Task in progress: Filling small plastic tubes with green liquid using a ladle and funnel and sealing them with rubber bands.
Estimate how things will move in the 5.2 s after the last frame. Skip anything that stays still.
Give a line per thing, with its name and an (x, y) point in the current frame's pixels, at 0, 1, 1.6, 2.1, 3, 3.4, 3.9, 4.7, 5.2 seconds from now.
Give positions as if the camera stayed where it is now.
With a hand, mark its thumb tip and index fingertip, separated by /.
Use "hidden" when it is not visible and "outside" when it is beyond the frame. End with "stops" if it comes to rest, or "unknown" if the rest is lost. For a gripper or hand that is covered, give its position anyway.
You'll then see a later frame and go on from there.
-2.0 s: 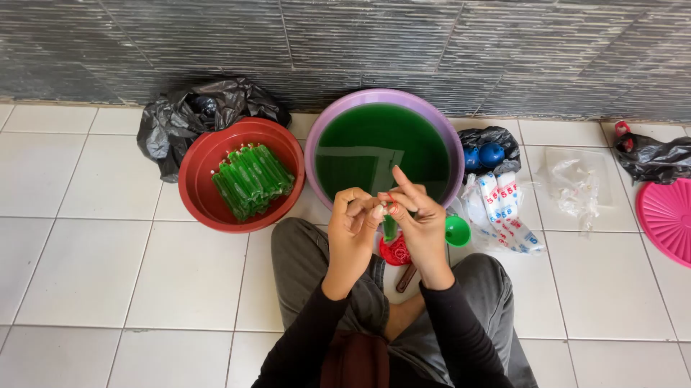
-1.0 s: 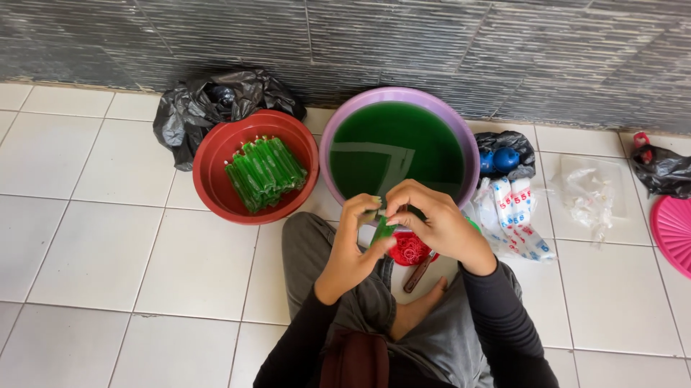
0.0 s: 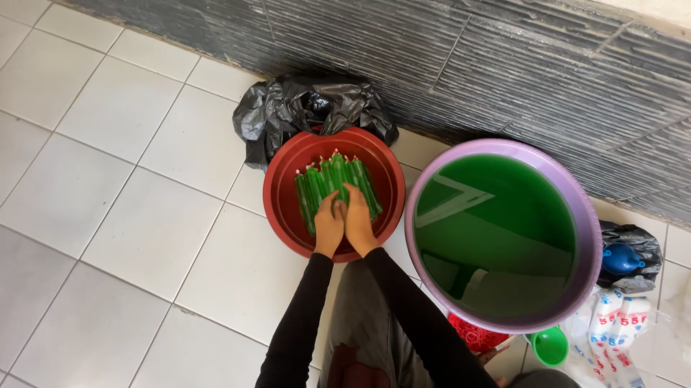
clear plastic tube: hidden hidden hidden hidden hidden (557, 387) outside (483, 355) outside
green funnel: (550, 345) (550, 345) (550, 345) (550, 345) (550, 345) (550, 345) (550, 345) (561, 343) outside
left hand: (336, 203)/(338, 193) (438, 332)/(452, 319) outside/(547, 381) (573, 383)/(582, 374) (549, 381)/(557, 350) (569, 379)/(558, 375) (567, 349)/(566, 365) (492, 364)/(482, 361) outside
right hand: (342, 200)/(345, 184) (445, 331)/(445, 316) outside (555, 351)/(555, 337) (551, 353)/(554, 352) outside outside (519, 347)/(544, 344) outside

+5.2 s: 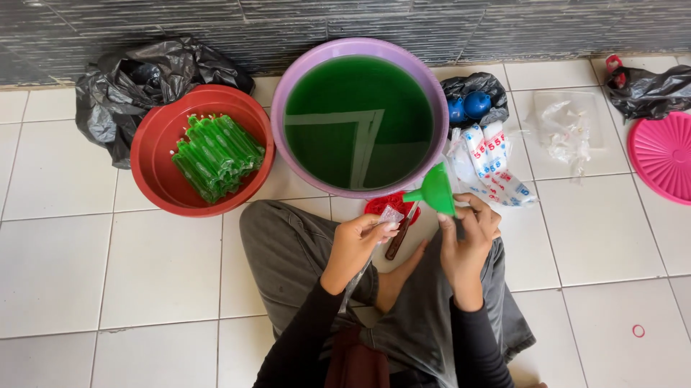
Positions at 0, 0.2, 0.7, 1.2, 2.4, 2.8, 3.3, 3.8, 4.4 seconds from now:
clear plastic tube: (367, 257) (384, 221) (381, 225) (376, 230) hidden hidden (353, 228) (361, 174) (349, 179)
green funnel: (434, 191) (427, 196) (415, 202) (394, 206) (358, 192) (374, 201) (357, 168) (356, 135) (351, 136)
metal ladle with wooden handle: (408, 219) (408, 219) (408, 219) (408, 219) (450, 143) (396, 97) (397, 126) (399, 138) (428, 135)
left hand: (390, 226)/(392, 222) (391, 226)/(393, 222) (390, 227)/(392, 219) (390, 227)/(365, 181) (359, 219)/(341, 185) (373, 221)/(362, 188) (361, 188)/(337, 152) (361, 154)/(325, 119) (352, 158)/(318, 118)
right hand: (441, 212)/(445, 217) (435, 219)/(440, 221) (425, 223)/(427, 225) (412, 227)/(407, 229) (442, 186)/(454, 176) (403, 122)/(413, 124) (416, 132)/(418, 146) (438, 165)/(437, 162) (437, 192)/(446, 176)

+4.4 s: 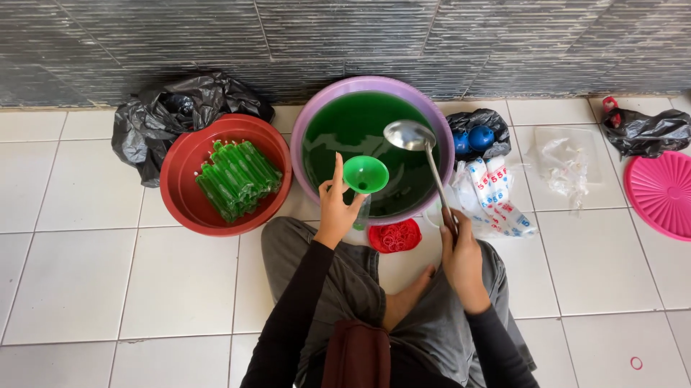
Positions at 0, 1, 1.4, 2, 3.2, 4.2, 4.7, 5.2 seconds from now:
clear plastic tube: (362, 212) (364, 211) (379, 211) (379, 209) (371, 207) stops
green funnel: (365, 175) (369, 172) (387, 175) (389, 163) (368, 151) (368, 168) (374, 159) (368, 155)
metal ladle with wooden handle: (434, 175) (427, 190) (433, 184) (432, 178) (434, 177) (437, 174) (418, 178) (430, 169)
left hand: (364, 192)/(336, 158) (371, 189)/(344, 151) (388, 194)/(365, 151) (389, 177)/(365, 135) (375, 171)/(341, 131) (372, 186)/(344, 147) (380, 177)/(349, 136) (373, 176)/(344, 134)
right hand: (442, 227)/(450, 213) (447, 205)/(443, 202) (464, 209)/(457, 200) (470, 221)/(462, 202) (442, 211)/(448, 196) (460, 197)/(457, 189) (452, 211)/(447, 197) (461, 202)/(455, 189)

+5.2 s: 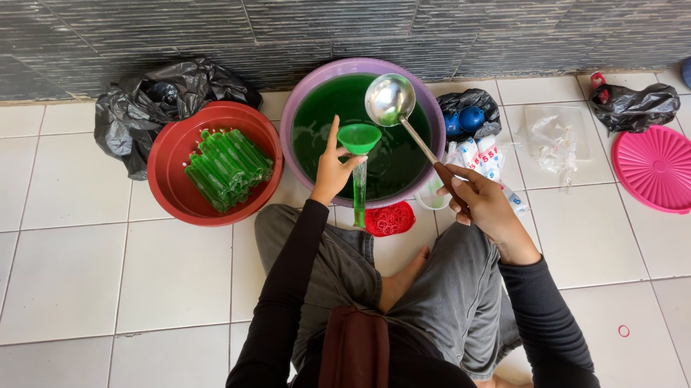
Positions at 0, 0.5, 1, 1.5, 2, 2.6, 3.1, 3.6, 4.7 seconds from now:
clear plastic tube: (360, 194) (360, 197) (361, 196) (362, 200) hidden hidden (407, 209) (405, 202) (382, 220)
green funnel: (358, 138) (369, 144) (367, 141) (373, 151) (417, 173) (430, 189) (447, 188) (435, 197) hidden
metal ladle with wooden handle: (421, 144) (417, 147) (431, 147) (420, 174) (446, 224) (403, 217) stops
left hand: (365, 159)/(334, 117) (373, 164)/(344, 122) (371, 163)/(343, 120) (378, 169)/(349, 125) (412, 189)/(396, 143) (412, 197)/(400, 162) (416, 199)/(412, 168) (412, 193)/(414, 196) (394, 210)/(388, 201)
right hand: (453, 180)/(447, 168) (449, 189)/(445, 173) (458, 187)/(453, 176) (441, 220)/(438, 202) (435, 254)/(449, 239) (459, 206)/(453, 193) (461, 192)/(452, 190) (445, 208)/(447, 209) (384, 195)/(383, 193)

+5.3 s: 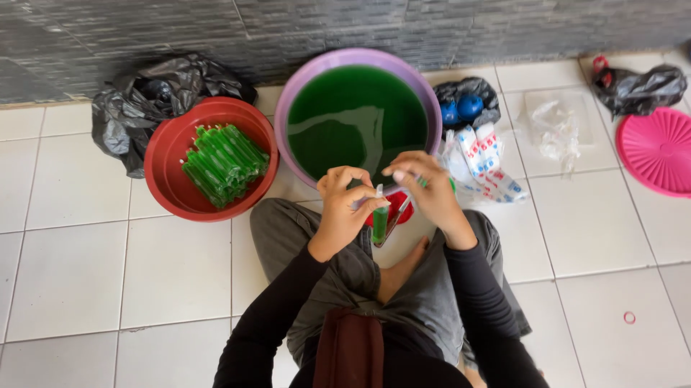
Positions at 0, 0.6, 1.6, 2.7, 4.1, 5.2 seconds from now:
clear plastic tube: (380, 219) (350, 204) (362, 217) (361, 200) (380, 190) (439, 144)
red rubber band: hidden hidden (398, 202) (440, 168) (392, 192) (430, 165)
left hand: (389, 199)/(376, 203) (352, 199)/(343, 212) (364, 211)/(358, 221) (378, 198)/(362, 198) (394, 195)/(387, 200) (480, 126)/(462, 126)
right hand: (391, 174)/(386, 173) (388, 209)/(392, 206) (397, 198)/(398, 198) (444, 161)/(436, 170) (401, 192)/(396, 195) (407, 205)/(404, 213)

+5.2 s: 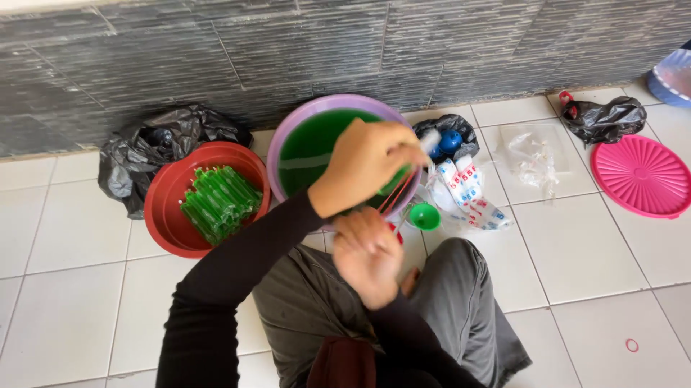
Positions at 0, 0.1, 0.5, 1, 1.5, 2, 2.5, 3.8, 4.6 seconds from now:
clear plastic tube: (402, 172) (408, 205) (380, 156) (339, 236) (382, 277) (384, 254) (373, 226) (359, 209) (354, 218)
red rubber band: (397, 192) (395, 193) (392, 174) (392, 182) (384, 210) hidden hidden (357, 216) (355, 222)
left hand: (433, 155)/(420, 156) (430, 179)/(415, 183) (397, 152)/(385, 153) (381, 173)/(374, 172) (388, 216)/(380, 218) (368, 226)/(368, 233) (359, 224)/(363, 229) (343, 202)/(354, 214) (353, 213)/(346, 220)
right hand: (381, 230)/(379, 238) (376, 200)/(376, 207) (467, 242)/(455, 251) (484, 176)/(471, 197) (408, 204)/(411, 212) (334, 251)/(339, 238) (345, 266)/(348, 236) (382, 226)/(369, 213) (356, 227)/(358, 227)

